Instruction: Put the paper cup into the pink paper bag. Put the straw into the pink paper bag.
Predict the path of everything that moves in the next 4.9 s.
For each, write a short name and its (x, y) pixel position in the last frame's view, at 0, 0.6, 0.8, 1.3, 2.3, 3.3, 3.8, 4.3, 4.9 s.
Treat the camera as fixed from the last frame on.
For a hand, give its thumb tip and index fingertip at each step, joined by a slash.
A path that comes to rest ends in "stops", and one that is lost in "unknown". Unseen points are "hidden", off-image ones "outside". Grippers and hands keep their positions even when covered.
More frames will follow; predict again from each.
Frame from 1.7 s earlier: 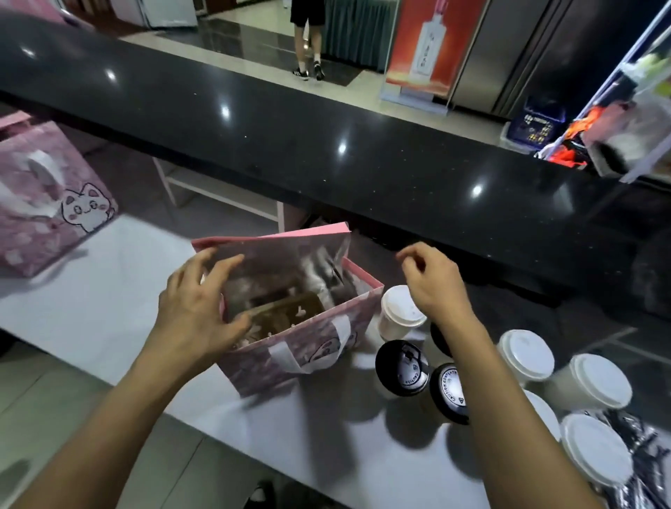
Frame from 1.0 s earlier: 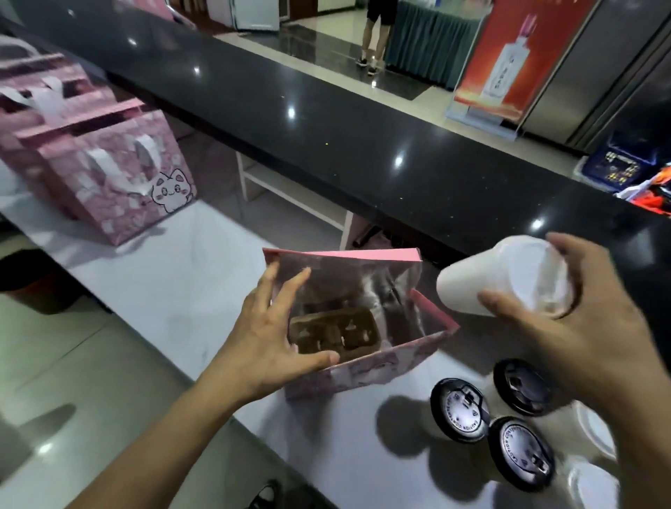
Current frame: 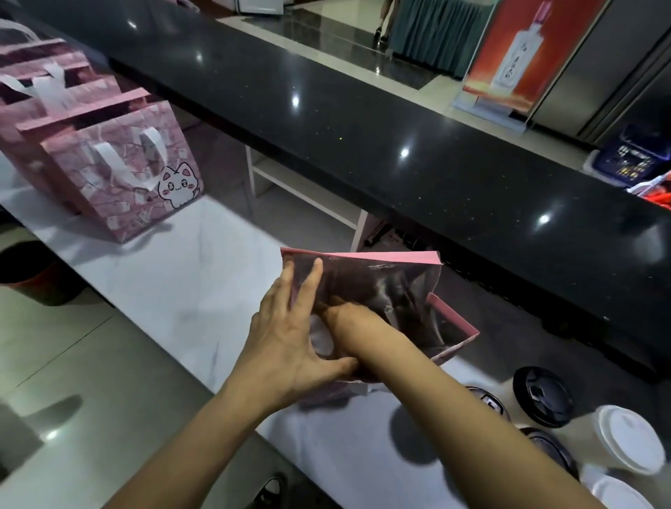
pink paper bag with cat print: (377, 320) (355, 327) (359, 331) (370, 327) (371, 322) (348, 317) stops
white paper cup with black lid: (486, 404) (486, 404) (486, 404) (547, 363) (368, 330) (371, 313) stops
left hand: (359, 363)/(318, 256) (363, 362)/(326, 257) (361, 367)/(327, 260) (364, 373)/(331, 264) (365, 372)/(331, 262) (404, 398)/(414, 359) outside/(565, 505) outside outside
right hand: (332, 359)/(307, 301) (409, 294)/(406, 289) (488, 365)/(496, 351) (521, 401)/(567, 320) (376, 336)/(365, 287) (449, 374)/(461, 343) outside outside outside

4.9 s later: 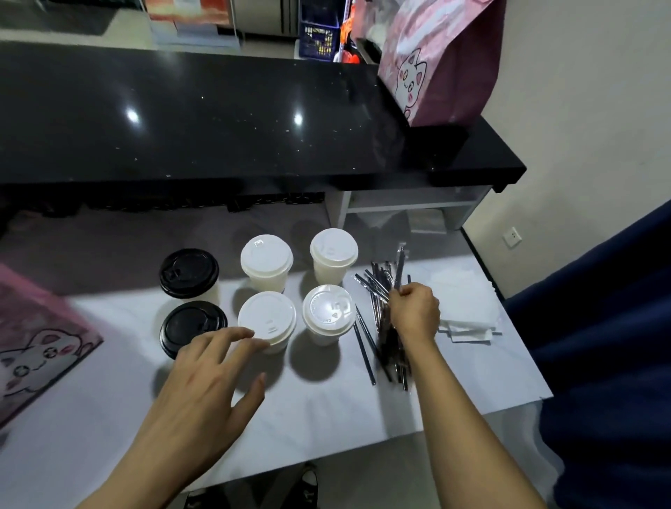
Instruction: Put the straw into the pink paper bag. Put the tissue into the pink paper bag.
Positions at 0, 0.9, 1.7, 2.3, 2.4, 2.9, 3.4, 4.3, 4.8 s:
pink paper bag with cat print: (40, 346) (40, 346) outside outside stops
wrapped black straw: (399, 268) outside hidden hidden hidden hidden hidden hidden hidden
left hand: (260, 383)/(264, 352) outside outside outside outside outside (214, 343)/(221, 305) (362, 350)/(363, 323) (367, 346)/(363, 323)
right hand: (397, 293)/(396, 298) outside outside outside outside outside (272, 326)/(277, 298) (448, 301)/(444, 308) (482, 284)/(482, 287)

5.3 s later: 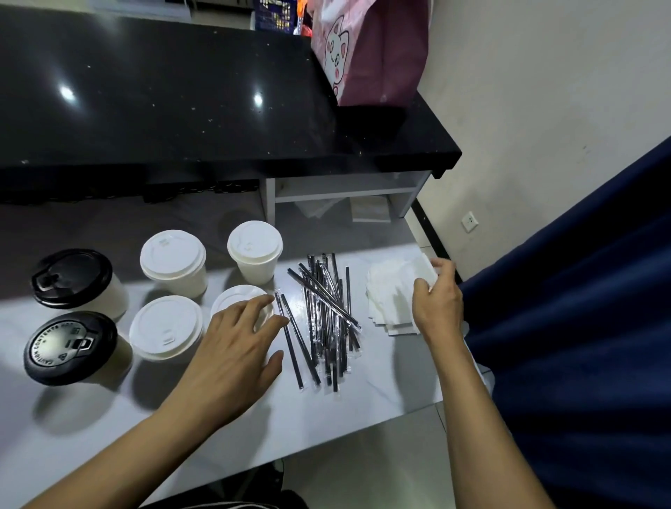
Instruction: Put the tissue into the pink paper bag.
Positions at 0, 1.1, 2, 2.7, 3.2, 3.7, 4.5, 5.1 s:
white tissue: (404, 283) (391, 285) (371, 287) (382, 283) (300, 264) outside outside outside
left hand: (274, 358)/(278, 328) (276, 354)/(279, 323) (274, 359)/(277, 324) (276, 354)/(279, 318) (264, 295)/(246, 244) outside outside outside
right hand: (428, 280)/(434, 263) (393, 299)/(396, 306) (369, 269)/(375, 275) (395, 264)/(397, 265) (312, 229)/(310, 231) outside outside outside

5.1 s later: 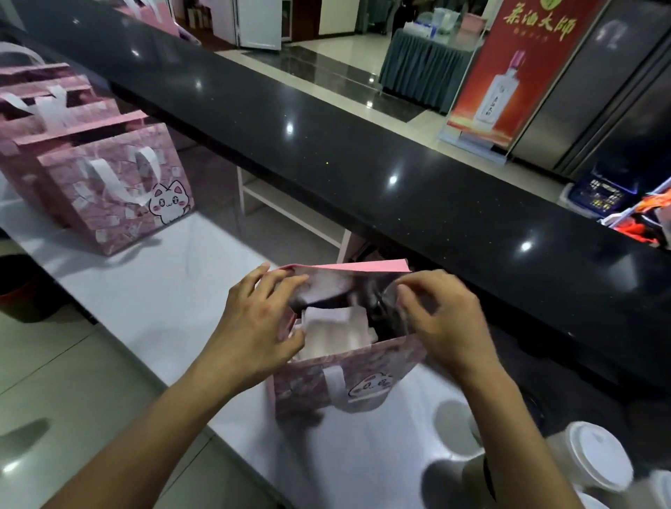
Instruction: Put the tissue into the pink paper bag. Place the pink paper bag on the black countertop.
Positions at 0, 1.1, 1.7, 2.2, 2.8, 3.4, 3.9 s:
pink paper bag with cat print: (344, 352) (325, 337) (330, 339) (327, 339) (332, 348) (331, 357) (339, 358)
left hand: (304, 325)/(305, 279) (279, 316)/(289, 292) (283, 304)/(267, 274) (288, 300)/(292, 286) (287, 304)/(298, 300) (313, 311)/(312, 297) (306, 311)/(304, 310)
right hand: (401, 290)/(397, 287) (393, 325)/(388, 295) (392, 302)/(398, 292) (390, 297)/(396, 292) (397, 307)/(397, 305) (317, 315)/(326, 311) (392, 322)/(391, 319)

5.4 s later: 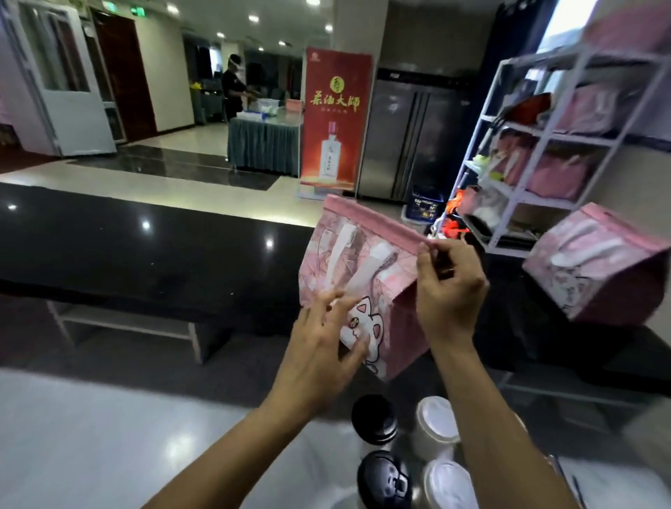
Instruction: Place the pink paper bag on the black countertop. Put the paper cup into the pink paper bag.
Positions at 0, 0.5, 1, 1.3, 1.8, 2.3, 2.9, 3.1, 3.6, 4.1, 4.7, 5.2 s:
pink paper bag with cat print: (365, 285) (448, 281) (511, 266) (517, 261) (498, 264) stops
pink paper bag with white handles: outside outside outside outside outside outside outside outside outside outside outside (40, 473)
left hand: (366, 335)/(361, 296) (452, 342)/(453, 292) (504, 299)/(519, 275) (505, 291)/(510, 274) (470, 337)/(465, 316) (298, 426)/(294, 392) outside outside outside outside outside outside
right hand: (427, 248)/(428, 250) (522, 271)/(520, 271) (556, 301)/(583, 279) (558, 299)/(588, 276) (501, 336)/(505, 309) (327, 398)/(324, 365) outside outside outside outside outside (72, 457)/(86, 390)

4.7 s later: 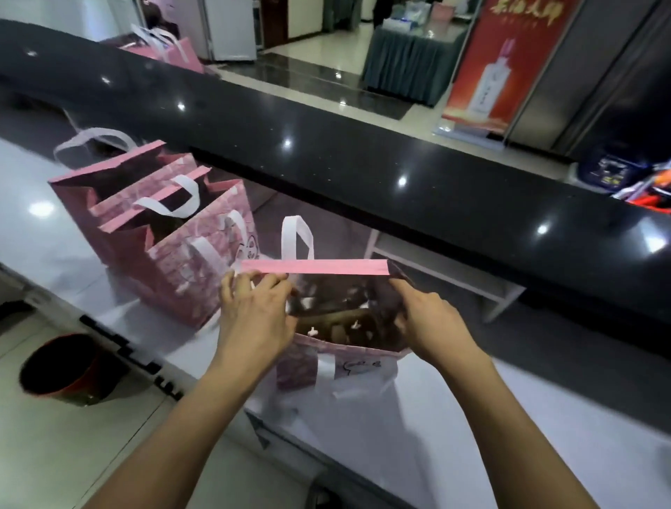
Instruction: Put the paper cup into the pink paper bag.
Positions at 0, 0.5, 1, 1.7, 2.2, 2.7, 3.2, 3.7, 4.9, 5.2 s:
pink paper bag with white handles: (338, 327) (460, 408) (607, 492) (661, 459) (651, 451) outside (653, 461) outside outside outside
white paper cup with black lid: outside outside outside outside outside outside outside (636, 460) outside outside
left hand: (286, 319)/(294, 297) (437, 374)/(449, 339) (610, 501)/(613, 413) outside outside outside outside outside outside outside
right hand: (400, 305)/(390, 282) (586, 437)/(577, 371) outside outside outside outside outside outside/(631, 423) outside outside

